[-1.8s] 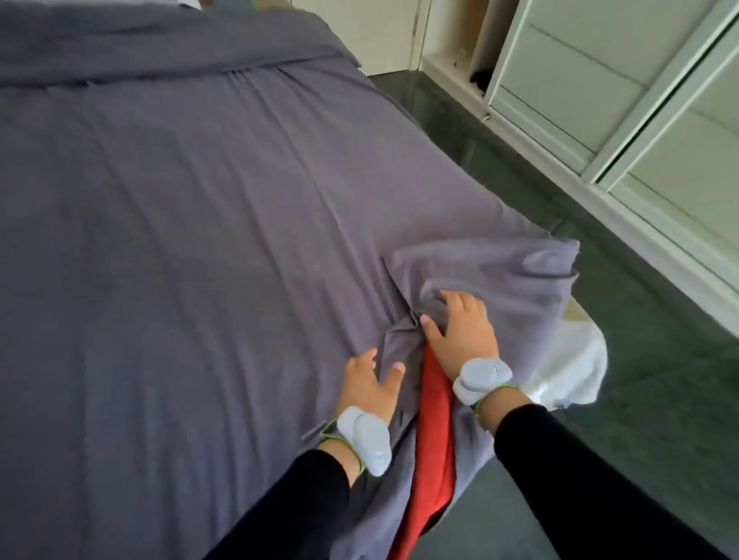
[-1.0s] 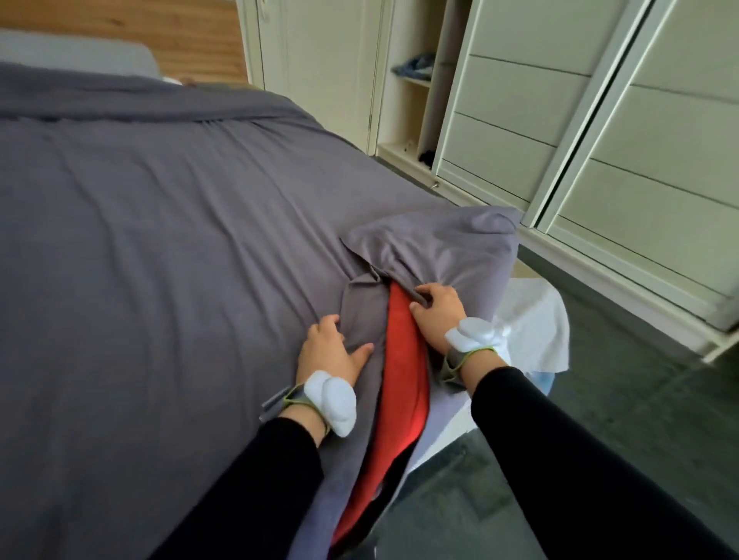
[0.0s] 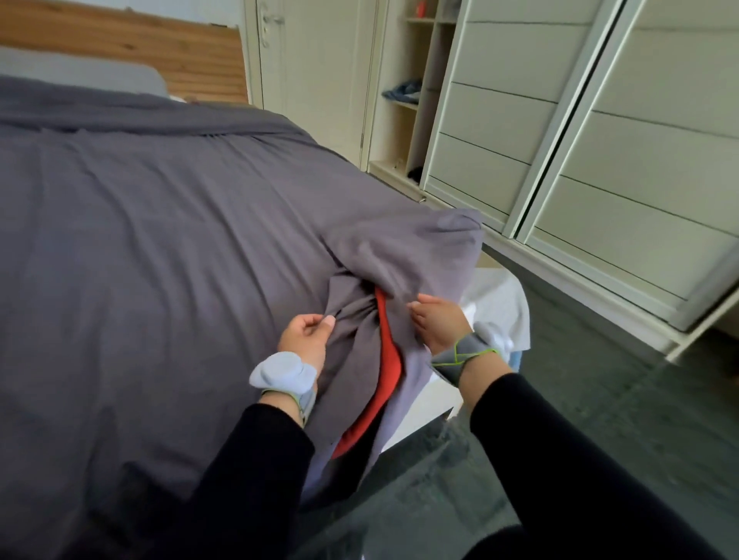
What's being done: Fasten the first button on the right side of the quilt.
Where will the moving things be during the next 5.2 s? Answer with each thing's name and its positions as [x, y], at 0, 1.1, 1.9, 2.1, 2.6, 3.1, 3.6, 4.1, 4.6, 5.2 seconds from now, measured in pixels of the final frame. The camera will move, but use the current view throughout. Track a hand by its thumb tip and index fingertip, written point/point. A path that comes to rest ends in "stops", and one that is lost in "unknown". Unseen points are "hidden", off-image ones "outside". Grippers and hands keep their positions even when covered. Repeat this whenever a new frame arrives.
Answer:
gray-purple buttoned quilt: [202, 294] [190, 292] [184, 291] [183, 288] [186, 289] [186, 291] [195, 299] [198, 304] [180, 312] [170, 309]
left hand: [331, 315]/[328, 317] [355, 299]/[357, 302] [375, 310]/[378, 303] [351, 306]/[365, 313] [362, 321]/[369, 324] [371, 324]/[372, 323] [366, 316]/[371, 318] [376, 381]/[356, 365] [320, 349]/[323, 359] [312, 412]/[302, 423]
right hand: [417, 300]/[402, 304] [404, 303]/[401, 299] [376, 299]/[381, 304] [373, 306]/[382, 311] [379, 318]/[376, 326] [380, 306]/[403, 327] [382, 303]/[390, 319] [386, 342]/[401, 349] [375, 376]/[390, 391] [393, 403]/[388, 406]

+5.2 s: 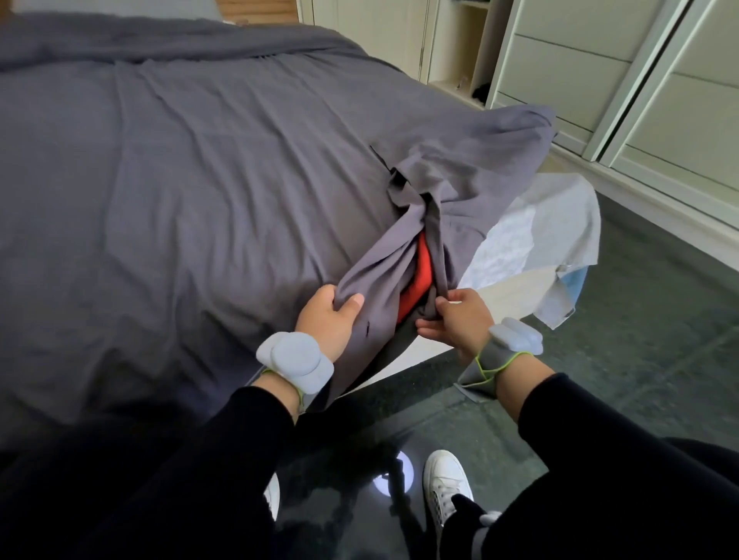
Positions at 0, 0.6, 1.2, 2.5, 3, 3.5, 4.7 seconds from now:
gray-purple buttoned quilt: [231, 196] [233, 195] [224, 201] [221, 199] [221, 199] [222, 200] [215, 190]
left hand: [357, 290]/[349, 302] [360, 298]/[354, 295] [354, 282]/[352, 291] [334, 280]/[357, 284] [358, 304]/[370, 292] [372, 311]/[372, 307] [307, 279]/[298, 285]
right hand: [437, 295]/[431, 298] [405, 323]/[411, 326] [391, 301]/[392, 307] [374, 292]/[387, 310] [373, 296]/[377, 306] [365, 287]/[369, 307] [415, 178]/[412, 177]

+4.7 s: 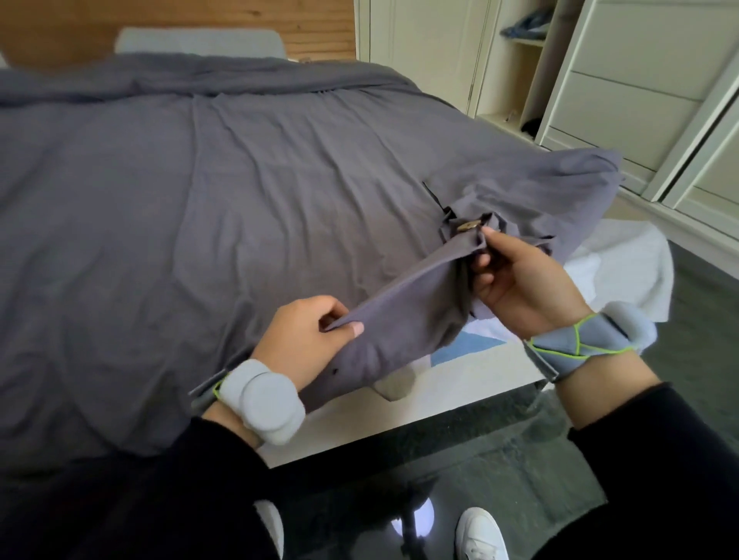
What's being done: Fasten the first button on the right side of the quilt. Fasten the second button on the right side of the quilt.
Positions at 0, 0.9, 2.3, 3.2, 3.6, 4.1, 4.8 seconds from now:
gray-purple buttoned quilt: [283, 231] [203, 241] [212, 237] [206, 232] [211, 232] stops
left hand: [360, 321]/[351, 328] [314, 288]/[302, 300] [314, 303]/[309, 319] [296, 298]/[280, 324] [289, 286]/[294, 313] [317, 335]/[310, 324] [304, 315]/[312, 317]
right hand: [479, 229]/[477, 228] [310, 331]/[312, 337] [340, 320]/[352, 317] [311, 328]/[311, 322] [314, 329]/[316, 326] [320, 330]/[314, 333] [316, 332]/[312, 322]

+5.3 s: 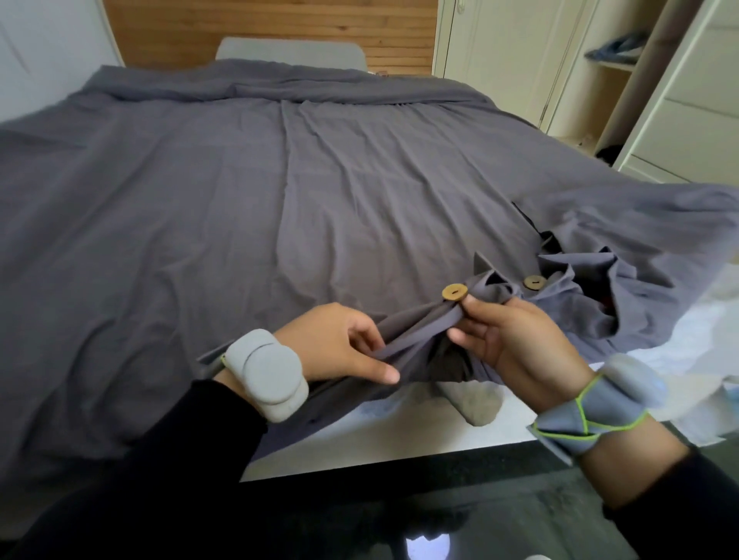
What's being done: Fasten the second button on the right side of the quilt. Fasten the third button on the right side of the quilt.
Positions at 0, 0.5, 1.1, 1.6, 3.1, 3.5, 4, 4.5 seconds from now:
gray-purple buttoned quilt: [333, 240] [272, 204] [244, 222] [247, 224] [227, 235] [227, 237] stops
left hand: [399, 378]/[385, 360] [304, 244]/[304, 248] [305, 281]/[303, 287] [302, 318]/[303, 302] [281, 286]/[284, 294] [267, 310]/[264, 300] [291, 348]/[281, 336] [268, 327]/[266, 330]
right hand: [459, 297]/[452, 291] [494, 190]/[490, 179] [319, 290]/[312, 292] [287, 286]/[299, 308] [283, 322]/[283, 330] [278, 324]/[280, 333] [277, 324]/[275, 348] [280, 316]/[277, 339]

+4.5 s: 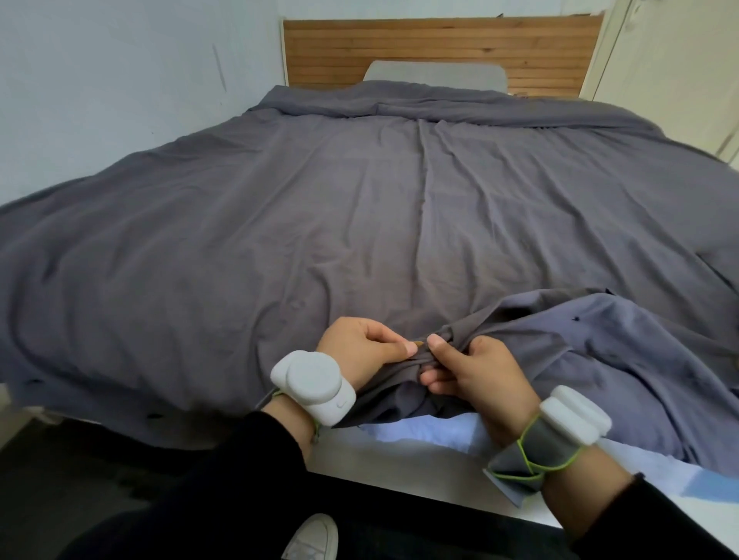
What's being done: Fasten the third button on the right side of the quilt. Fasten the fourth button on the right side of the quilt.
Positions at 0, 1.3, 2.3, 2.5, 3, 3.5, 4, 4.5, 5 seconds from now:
gray-purple buttoned quilt: [393, 254] [331, 235] [294, 246] [299, 248] [280, 244] [295, 239] stops
left hand: [418, 345]/[413, 347] [290, 269]/[282, 279] [256, 417]/[248, 397] [262, 419]/[254, 398] [249, 336]/[243, 339] [272, 320]/[263, 326] [271, 324]/[264, 329] [263, 315]/[258, 320] [243, 295]/[241, 302]
right hand: [427, 336]/[418, 357] [453, 239]/[444, 240] [307, 330]/[304, 329] [309, 331]/[307, 333] [289, 327]/[287, 339] [283, 345]/[281, 362] [285, 341]/[278, 361] [290, 348]/[292, 355] [277, 336]/[278, 338]

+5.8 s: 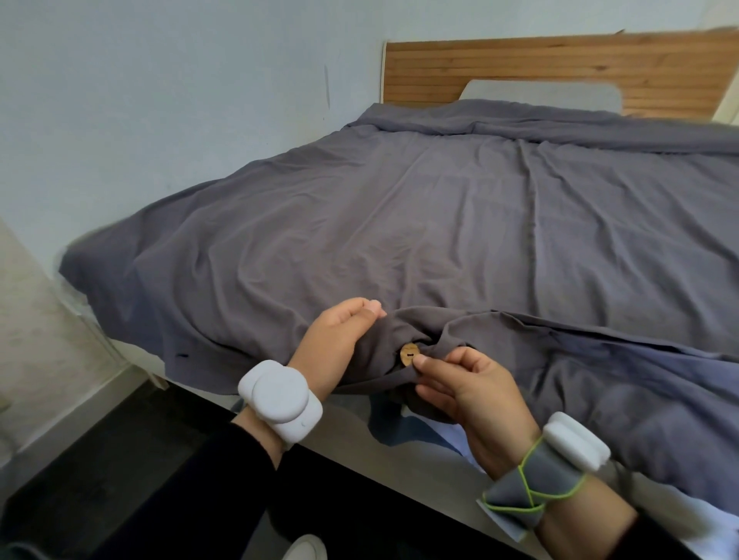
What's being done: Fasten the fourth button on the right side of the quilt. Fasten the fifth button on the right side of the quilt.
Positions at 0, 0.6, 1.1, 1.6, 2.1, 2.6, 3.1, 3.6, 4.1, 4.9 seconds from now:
gray-purple buttoned quilt: [439, 252] [440, 253] [438, 253] [437, 254] [434, 258] [417, 260] [389, 251] [349, 254] [354, 245] [323, 246]
left hand: [379, 303]/[390, 325] [407, 365]/[402, 348] [411, 366]/[405, 356] [395, 342]/[398, 348] [399, 350]/[401, 355] [297, 323]/[296, 319] [275, 355]/[274, 352] [260, 305]/[262, 302] [233, 394]/[234, 406] [197, 343]/[209, 337]
right hand: [412, 356]/[431, 364] [411, 364]/[411, 359] [415, 355]/[412, 351] [411, 359]/[411, 351] [405, 366]/[406, 359] [408, 347]/[403, 335] [396, 311]/[386, 310] [268, 359]/[261, 319] [284, 343]/[258, 321] [237, 322]/[241, 324]

